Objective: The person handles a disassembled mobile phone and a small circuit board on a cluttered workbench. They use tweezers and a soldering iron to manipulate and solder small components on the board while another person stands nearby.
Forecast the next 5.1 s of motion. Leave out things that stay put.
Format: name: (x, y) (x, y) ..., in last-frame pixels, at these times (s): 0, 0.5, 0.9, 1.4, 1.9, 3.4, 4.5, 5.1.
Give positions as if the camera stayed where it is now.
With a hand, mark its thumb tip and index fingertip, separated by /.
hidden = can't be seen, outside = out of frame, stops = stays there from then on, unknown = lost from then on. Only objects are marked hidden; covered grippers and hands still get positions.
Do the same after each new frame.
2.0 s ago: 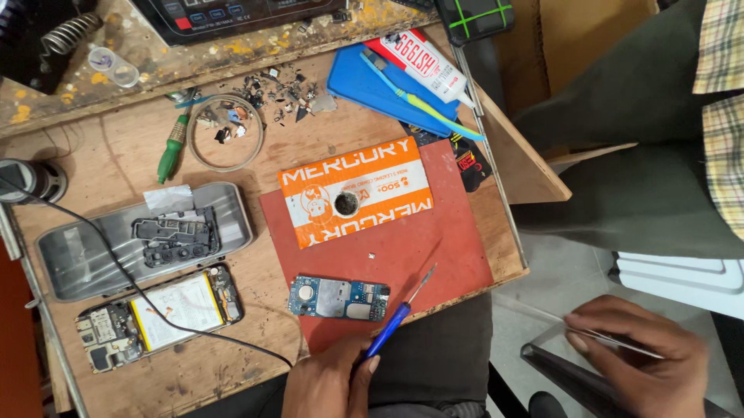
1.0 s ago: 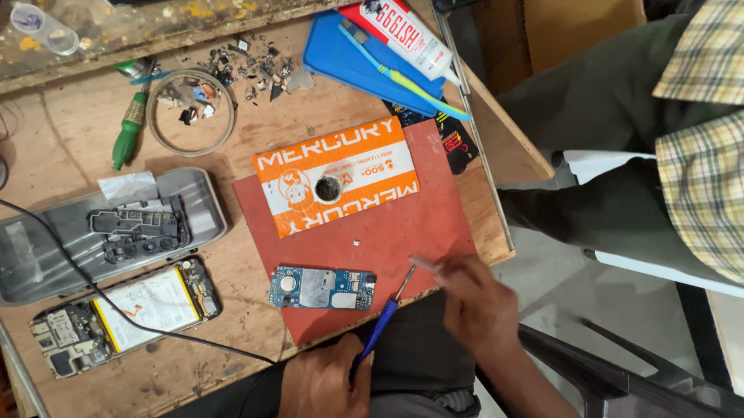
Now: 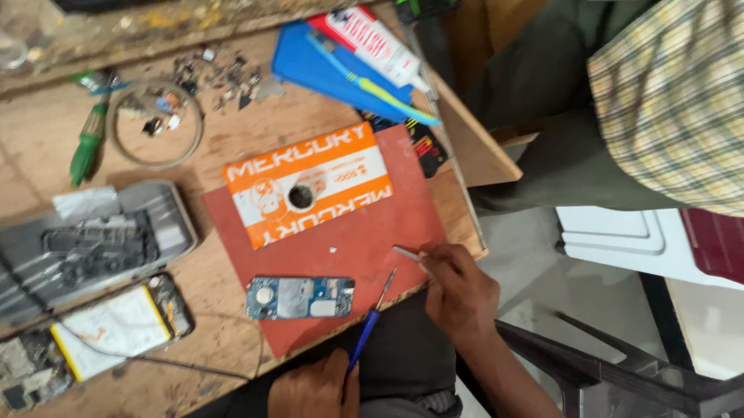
metal tweezers: (416, 258) (424, 260) (423, 259) (423, 268) (415, 287) (414, 283) (427, 268) (418, 284)
left hand: (356, 372)/(341, 373) (359, 371)/(345, 371) (357, 373)/(344, 370) (355, 375)/(346, 369) (360, 379)/(343, 377) (367, 367)/(350, 375) (375, 370)/(352, 379) (375, 366)/(351, 382)
right hand: (430, 276)/(422, 270) (432, 277)/(424, 273) (437, 286)/(428, 279) (429, 282)/(424, 277) (434, 285)/(433, 283) (425, 289)/(422, 286) (444, 284)/(437, 286) (437, 277)/(430, 274)

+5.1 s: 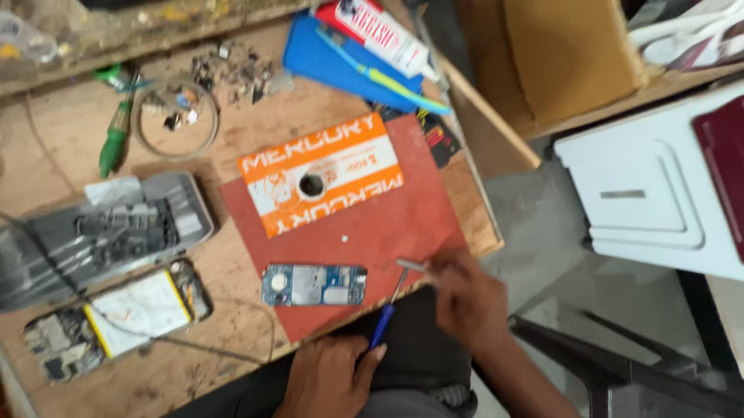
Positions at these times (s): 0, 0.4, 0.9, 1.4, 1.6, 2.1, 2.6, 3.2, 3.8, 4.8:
blue soldering iron: (384, 320) (379, 327) (379, 319) (375, 320) (378, 316) (373, 331) (372, 325) (307, 310) (386, 286) (372, 212)
metal tweezers: (421, 268) (412, 270) (431, 253) (418, 250) (415, 255) (413, 273) (423, 250) (393, 219) (384, 225) (389, 228)
left hand: (380, 351)/(356, 366) (375, 351)/(357, 370) (369, 349)/(358, 374) (367, 349)/(360, 374) (366, 350)/(360, 374) (359, 356)/(356, 372) (353, 364)/(357, 376) (310, 352)/(313, 376) (365, 302)/(344, 309) (310, 197)/(288, 187)
right hand: (440, 261)/(433, 258) (444, 268)/(441, 268) (444, 269)/(442, 270) (436, 267)/(424, 259) (438, 273)/(423, 260) (431, 270)/(423, 266) (438, 266)/(433, 263) (398, 225)/(400, 216) (375, 269)/(369, 259) (340, 201)/(339, 193)

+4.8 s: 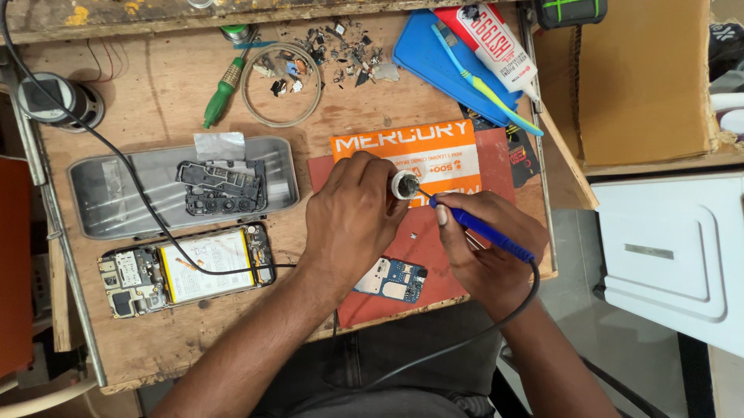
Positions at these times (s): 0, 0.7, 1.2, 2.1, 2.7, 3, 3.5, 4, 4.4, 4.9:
blue soldering iron: (474, 224) (568, 238) (601, 280) (528, 309) (555, 320) (559, 307) (541, 301) (512, 243) (509, 244) (505, 257)
metal tweezers: (471, 238) (471, 238) (478, 250) (390, 249) (381, 248) (378, 245) (368, 233) (366, 275) (364, 266) (362, 266)
small white cap of solder paste: (406, 185) (400, 177) (389, 178) stops
left hand: (404, 193)/(388, 178) (381, 203)/(381, 173) (429, 238)/(433, 229) (411, 248)/(399, 239) (390, 252)/(385, 237) (387, 246)/(390, 231) (392, 240)/(385, 228) (389, 261)/(378, 263) (383, 256)/(376, 253) (382, 254)/(376, 249)
right hand: (442, 205)/(448, 198) (573, 233)/(554, 225) (586, 268)/(585, 259) (519, 301)/(516, 288) (547, 299)/(545, 298) (566, 293)/(553, 303) (523, 297)/(536, 286) (493, 238)/(496, 233) (489, 239)/(492, 239) (483, 247)/(486, 249)

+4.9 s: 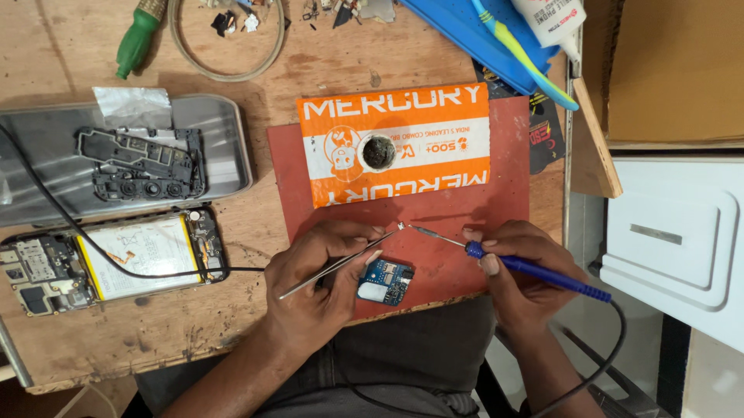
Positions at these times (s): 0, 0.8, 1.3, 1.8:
blue soldering iron: (509, 262) (491, 282) stops
right hand: (484, 247)/(487, 249) (471, 261)/(483, 268) stops

